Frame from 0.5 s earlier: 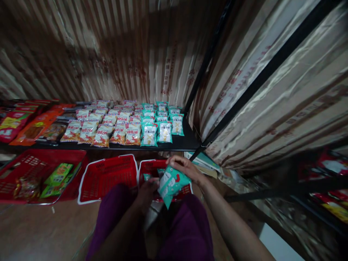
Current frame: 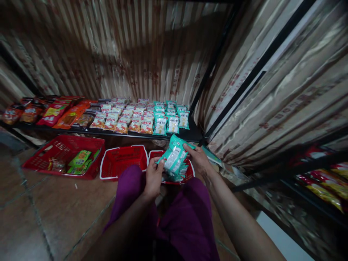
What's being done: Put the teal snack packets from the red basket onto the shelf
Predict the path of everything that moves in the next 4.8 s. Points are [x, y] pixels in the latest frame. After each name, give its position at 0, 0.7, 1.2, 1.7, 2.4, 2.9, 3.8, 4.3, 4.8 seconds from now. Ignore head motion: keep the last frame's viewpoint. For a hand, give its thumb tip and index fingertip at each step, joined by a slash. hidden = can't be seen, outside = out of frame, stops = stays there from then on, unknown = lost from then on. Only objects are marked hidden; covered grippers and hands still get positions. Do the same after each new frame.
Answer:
teal snack packet: [175, 156] [176, 159] [175, 164] [164, 155] [166, 158] [165, 164] [163, 167] [165, 169] [179, 162]
left hand: [165, 160]/[162, 160] [161, 166]/[160, 172] [169, 161]/[170, 157] [162, 152]/[161, 151] [163, 151]/[161, 151] [162, 145]/[159, 147] [162, 149]/[160, 152] [165, 153]/[159, 154] [166, 148]/[164, 147]
right hand: [184, 146]/[181, 146] [184, 142]/[185, 144] [178, 143]/[180, 147] [176, 163]/[173, 160] [177, 166]/[177, 163] [179, 170]/[177, 164] [178, 181]/[165, 166] [170, 184]/[168, 166] [189, 165]/[182, 159]

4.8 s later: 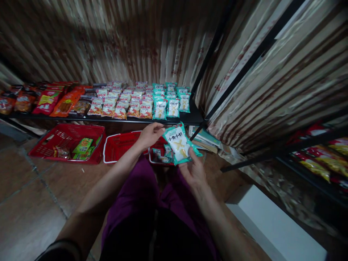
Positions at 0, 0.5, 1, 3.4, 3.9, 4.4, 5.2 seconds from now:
teal snack packet: [180, 144] [180, 146] [175, 149] [175, 145] [175, 145] [166, 139] [174, 137]
left hand: [167, 130]/[165, 129] [173, 132]/[169, 132] [174, 132]/[172, 132] [173, 145]/[172, 147] [173, 144]/[172, 146] [165, 141]/[163, 141] [176, 137]/[175, 135]

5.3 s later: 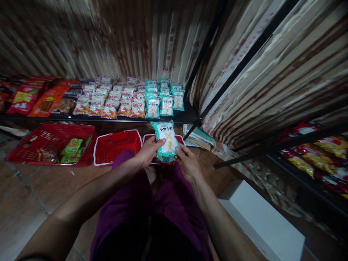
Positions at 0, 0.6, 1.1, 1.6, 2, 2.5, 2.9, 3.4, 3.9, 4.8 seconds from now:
teal snack packet: [166, 139] [168, 136] [174, 137] [177, 136] [177, 135] [179, 134] [182, 131] [183, 126] [188, 116] [185, 100]
right hand: [175, 148]/[176, 143] [175, 148]/[181, 139] [172, 148]/[177, 135] [183, 140]/[179, 138] [182, 141]/[179, 140] [182, 134]/[179, 134] [186, 131]/[183, 131] [186, 126]/[184, 126] [190, 123]/[190, 121] [188, 105]/[188, 104]

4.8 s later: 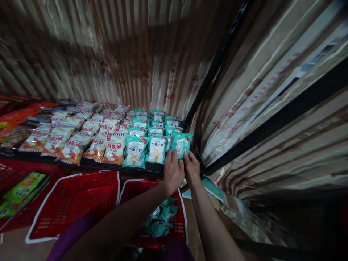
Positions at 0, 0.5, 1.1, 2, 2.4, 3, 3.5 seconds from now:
left hand: [181, 161]/[177, 150] [181, 163]/[176, 152] [180, 164]/[174, 153] [176, 174]/[175, 160] [149, 169]/[155, 159] [143, 160]/[139, 149] [143, 158]/[139, 148]
right hand: [185, 152]/[184, 148] [181, 152]/[181, 148] [180, 151]/[181, 145] [180, 149]/[183, 146] [185, 148]/[191, 143] [156, 151]/[161, 141] [153, 146]/[164, 139]

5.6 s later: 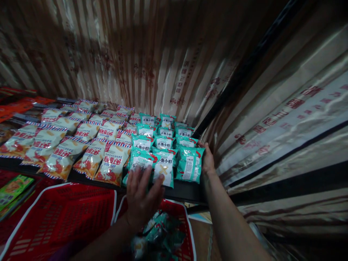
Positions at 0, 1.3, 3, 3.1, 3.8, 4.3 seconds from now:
teal snack packet: [190, 165] [190, 162] [185, 162] [185, 163] [183, 167] [183, 167]
left hand: [160, 187]/[163, 177] [197, 173]/[196, 156] [187, 172]/[193, 156] [187, 172]/[193, 156] [163, 205]/[171, 187] [140, 204]/[149, 189]
right hand: [206, 142]/[197, 142] [196, 130]/[184, 132] [199, 144]/[188, 142] [198, 144]/[187, 142] [199, 168]/[192, 160] [181, 182]/[189, 165]

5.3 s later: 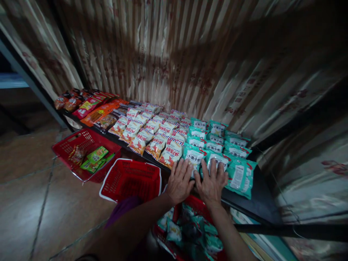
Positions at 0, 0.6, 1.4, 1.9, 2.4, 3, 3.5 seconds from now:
left hand: [191, 181]/[191, 165] [176, 162]/[173, 147] [160, 149]/[159, 141] [164, 147]/[160, 139] [159, 143]/[159, 133] [164, 142]/[160, 133] [172, 160]/[174, 147]

